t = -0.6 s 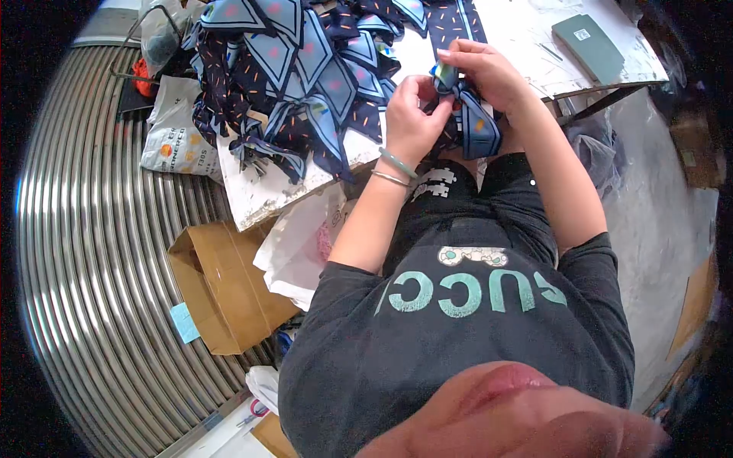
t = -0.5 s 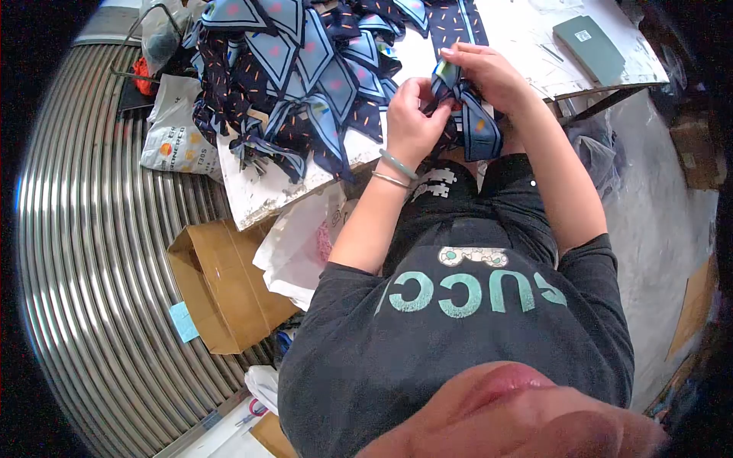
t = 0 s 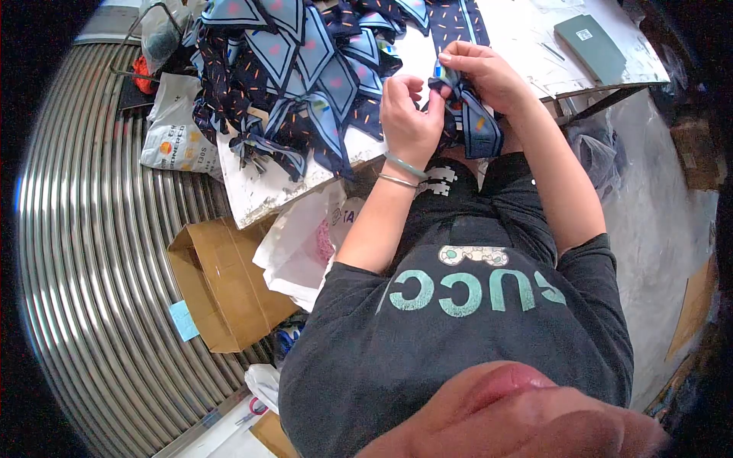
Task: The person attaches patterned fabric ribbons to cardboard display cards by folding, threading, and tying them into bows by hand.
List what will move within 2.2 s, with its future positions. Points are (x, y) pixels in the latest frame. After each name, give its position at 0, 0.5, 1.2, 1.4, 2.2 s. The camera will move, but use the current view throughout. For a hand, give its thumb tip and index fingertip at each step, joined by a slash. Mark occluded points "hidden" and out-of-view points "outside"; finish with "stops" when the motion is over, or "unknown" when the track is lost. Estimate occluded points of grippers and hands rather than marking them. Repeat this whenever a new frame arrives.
left hand: (436, 92)/(419, 85) (427, 101)/(422, 100) (431, 98)/(417, 89) (432, 96)/(421, 90) (419, 98)/(408, 89)
right hand: (443, 57)/(447, 67) (440, 56)/(443, 64) (451, 58)/(449, 56) (461, 89)/(460, 82) (505, 98)/(498, 73)

